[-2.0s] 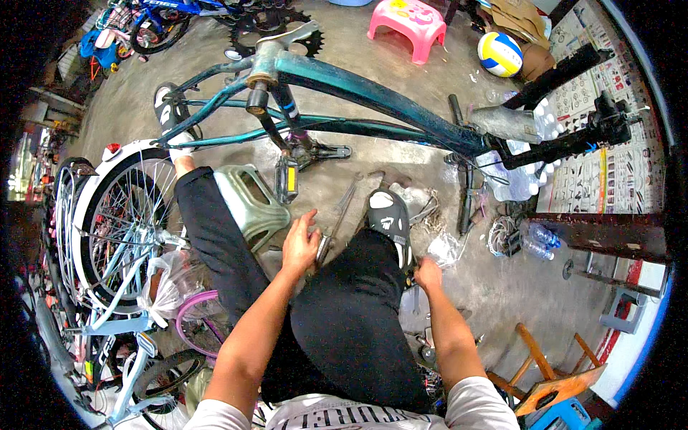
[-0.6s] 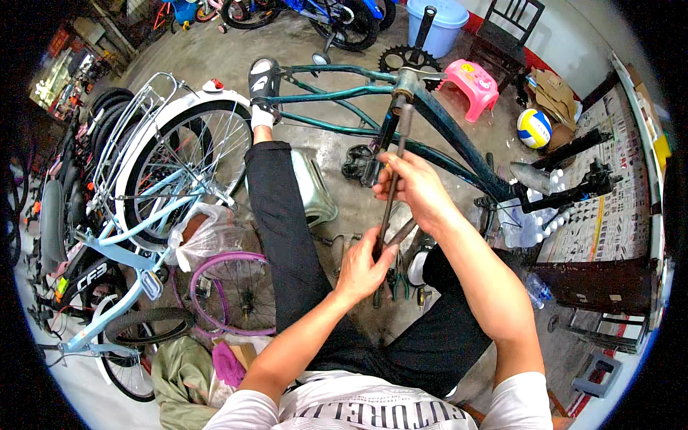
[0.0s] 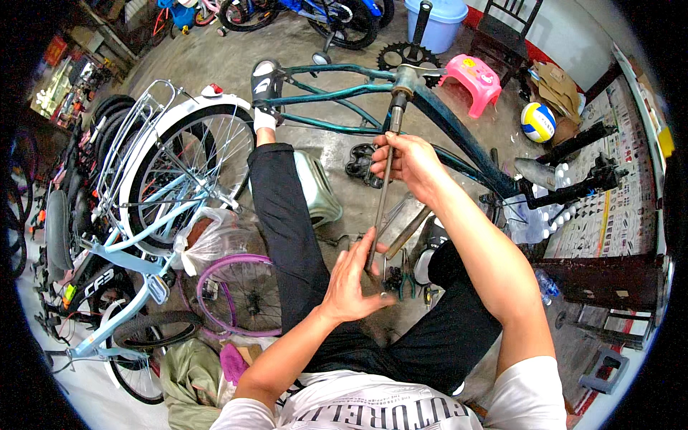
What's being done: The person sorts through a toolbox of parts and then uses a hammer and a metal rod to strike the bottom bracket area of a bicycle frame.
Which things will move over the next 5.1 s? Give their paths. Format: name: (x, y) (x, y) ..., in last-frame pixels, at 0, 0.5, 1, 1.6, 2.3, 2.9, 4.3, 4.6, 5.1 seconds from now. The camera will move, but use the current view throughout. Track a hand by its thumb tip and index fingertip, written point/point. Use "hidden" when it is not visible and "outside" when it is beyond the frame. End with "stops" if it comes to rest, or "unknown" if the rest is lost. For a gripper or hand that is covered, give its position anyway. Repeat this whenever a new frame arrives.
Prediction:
T-handle socket wrench: (383, 198) (374, 190) (371, 189) (374, 190) (374, 191) (365, 193) (372, 187) (373, 186) (379, 188)
wooden-handled claw hammer: (409, 230) (409, 230) (409, 230) (409, 230) (409, 230) (409, 230) (463, 208) (449, 180) (427, 158)
bicycle crank arm with pedal: (387, 129) (387, 129) (447, 137) (414, 152) stops
left hand: (394, 283)/(374, 229) (367, 244)/(360, 217) (348, 230)/(358, 214) (376, 244)/(362, 214) (374, 243)/(362, 216) (361, 240)/(353, 215) (364, 245)/(356, 212) (365, 243)/(357, 210) (377, 253)/(364, 220)
right hand: (389, 133)/(378, 143) (419, 94)/(421, 120) (431, 123)/(436, 124) (439, 131)/(444, 131) (446, 126)/(448, 128) (466, 129)/(469, 128) (456, 217)/(455, 219) (446, 188)/(449, 198) (416, 155)/(415, 162)

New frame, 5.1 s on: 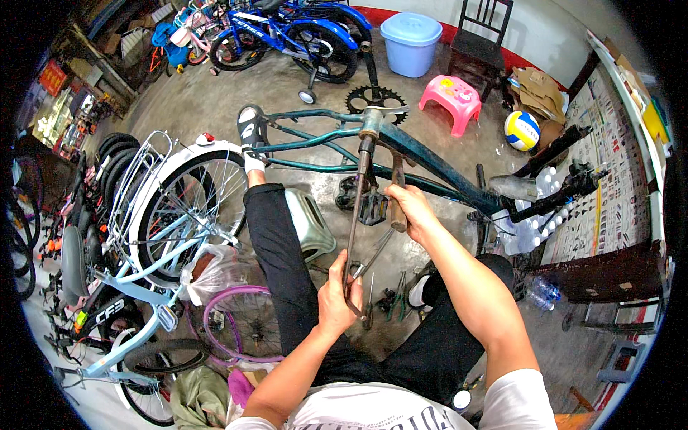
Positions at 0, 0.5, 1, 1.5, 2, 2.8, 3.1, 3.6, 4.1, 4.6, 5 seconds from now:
T-handle socket wrench: (354, 220) (352, 225) (353, 219) (351, 218) (350, 220) (352, 220) (354, 222) (350, 221) (342, 217) stops
wooden-handled claw hammer: (398, 188) (385, 183) (416, 171) (432, 187) (399, 190) (383, 190) (384, 191) (399, 190) (436, 186) (454, 212) (463, 203)
bicycle crank arm with pedal: (372, 188) (372, 188) (394, 169) (405, 187) (387, 180) (373, 183) (373, 183) (386, 181) (404, 187) (420, 187) (430, 164)
left hand: (357, 279)/(341, 251) (359, 285)/(343, 255) (351, 280)/(344, 253) (345, 278)/(341, 253) (348, 279)/(339, 252) (353, 280)/(340, 250) (358, 284)/(343, 252) (355, 282)/(340, 250) (329, 275)/(327, 248) (318, 270)/(324, 249) (315, 266)/(328, 251)
right hand: (387, 186)/(387, 192) (373, 181)/(372, 191) (417, 155)/(406, 172) (438, 172)/(430, 190) (391, 183)/(393, 193) (369, 194)/(375, 200) (368, 196)/(377, 200) (389, 182)/(387, 189) (452, 170)/(439, 188) (462, 197)/(454, 215) (476, 188)/(465, 206)

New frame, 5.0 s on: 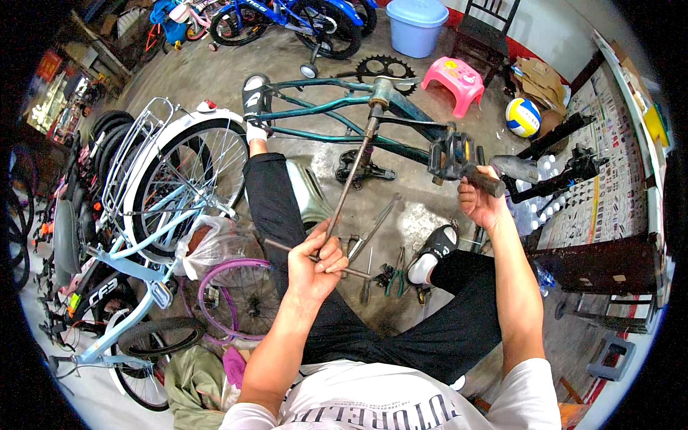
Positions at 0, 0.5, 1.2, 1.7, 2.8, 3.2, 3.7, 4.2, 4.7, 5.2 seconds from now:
T-handle socket wrench: (348, 183) (348, 186) (352, 191) (352, 191) (361, 185) (360, 180) (359, 179) (364, 180) (365, 183) (349, 177)
wooden-handled claw hammer: (471, 175) (465, 171) (469, 175) (466, 171) (375, 183) (352, 162) (334, 149) (343, 153) (344, 163) (350, 169)
bicycle crank arm with pedal: (439, 135) (437, 127) (442, 127) (438, 115) (440, 114) (440, 114) (440, 114) (440, 114) (440, 114) (332, 96)
left hand: (321, 233)/(335, 218) (325, 234)/(333, 221) (329, 236)/(335, 220) (329, 235)/(339, 228) (340, 238)/(349, 225) (335, 239)/(345, 226) (332, 240)/(341, 227) (335, 243)/(342, 231) (335, 242)/(348, 229) (321, 235)/(333, 238)
right hand: (481, 164)/(470, 180) (478, 158)/(463, 174) (478, 165)/(463, 164) (463, 163)/(469, 164) (372, 170)/(370, 187) (357, 140)/(354, 156) (353, 122)/(336, 138) (358, 123)/(349, 138) (343, 148)/(343, 162) (357, 142)/(354, 154)

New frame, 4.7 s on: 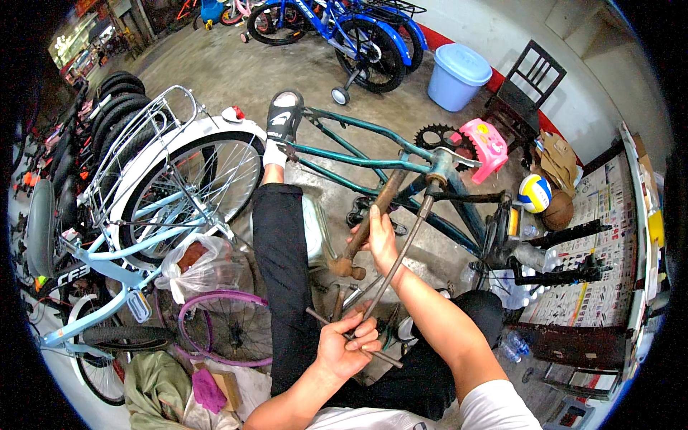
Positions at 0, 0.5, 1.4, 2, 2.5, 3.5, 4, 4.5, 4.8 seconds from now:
T-handle socket wrench: (400, 258) (397, 261) (399, 261) (402, 265) (385, 262) (384, 258) stops
wooden-handled claw hammer: (371, 220) (376, 228) (372, 215) (387, 215) (379, 214) (388, 211) (379, 187) (372, 183) (370, 177)
bicycle crank arm with pedal: (495, 205) (395, 159) (397, 161) (398, 160) (417, 165) (392, 155) (359, 167) stops
left hand: (357, 313)/(372, 302) (352, 312)/(371, 324) (354, 315)/(371, 323) (355, 318)/(385, 324) (327, 308)/(344, 315) (348, 322)/(338, 318) (345, 325)/(350, 330) (340, 324)/(351, 333) (337, 321)/(352, 334)
right hand: (376, 206)/(368, 217) (391, 202)/(382, 211) (409, 175)/(393, 179) (409, 178)/(404, 179) (408, 179)/(404, 177) (409, 180)/(401, 177) (390, 175)/(389, 172) (389, 171)/(390, 169) (386, 167)/(392, 166)

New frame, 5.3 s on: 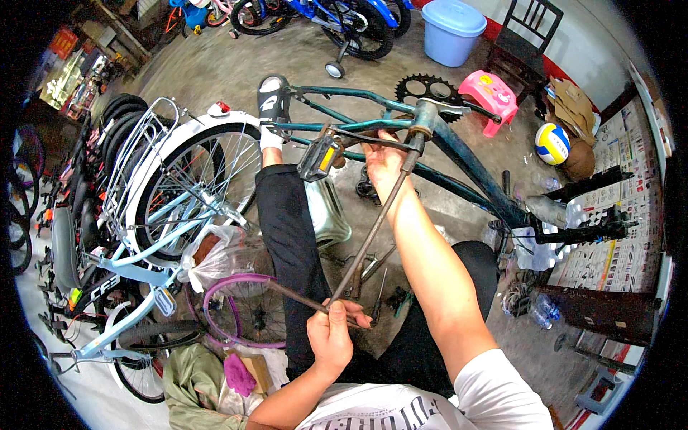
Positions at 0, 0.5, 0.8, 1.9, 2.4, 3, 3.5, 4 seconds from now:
T-handle socket wrench: (380, 220) (377, 215) (381, 213) (375, 221) (385, 225) (391, 222) (389, 226) (390, 231)
left hand: (335, 301)/(357, 312) (328, 293)/(353, 310) (331, 290)/(354, 310) (333, 291)/(357, 305) (356, 298)/(380, 310) (361, 300)/(386, 316) (348, 312)/(322, 286) (346, 302)/(338, 304)
right hand: (378, 131)/(384, 130) (377, 131)/(384, 130) (380, 148)/(378, 151) (423, 131)/(406, 141) (421, 130)/(403, 139) (378, 319)/(374, 312) (368, 318)/(376, 321) (371, 317)/(378, 316)

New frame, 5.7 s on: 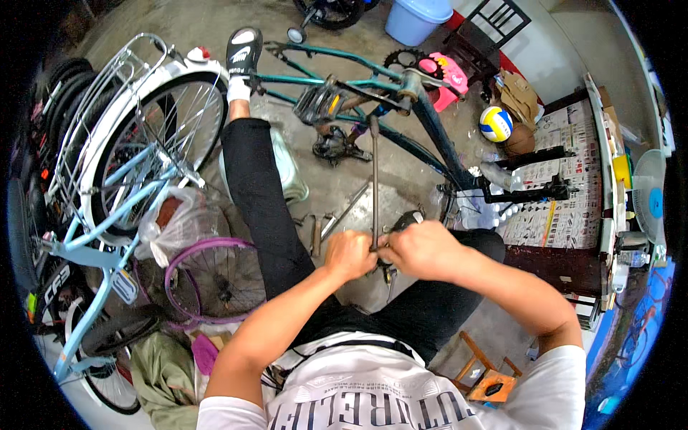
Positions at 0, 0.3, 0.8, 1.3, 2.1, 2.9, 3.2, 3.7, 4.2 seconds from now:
T-handle socket wrench: (375, 188) (376, 206) (381, 186) (382, 181) (371, 182) (374, 177) (371, 181) (363, 177) (370, 178)
left hand: (375, 255)/(364, 252) (378, 264)/(361, 270) (369, 251)/(349, 258) (362, 254)/(357, 244) (370, 285)/(367, 270) (361, 256)/(342, 239) (366, 276)/(360, 277) (346, 252)/(367, 280) (343, 255)/(359, 279)
right hand: (385, 257)/(395, 254) (391, 182)/(387, 192) (384, 142)/(372, 153) (385, 138)/(372, 150) (382, 137)/(374, 150) (384, 130)/(376, 143) (384, 130)/(375, 142) (384, 122)/(373, 134) (385, 133)/(372, 141)

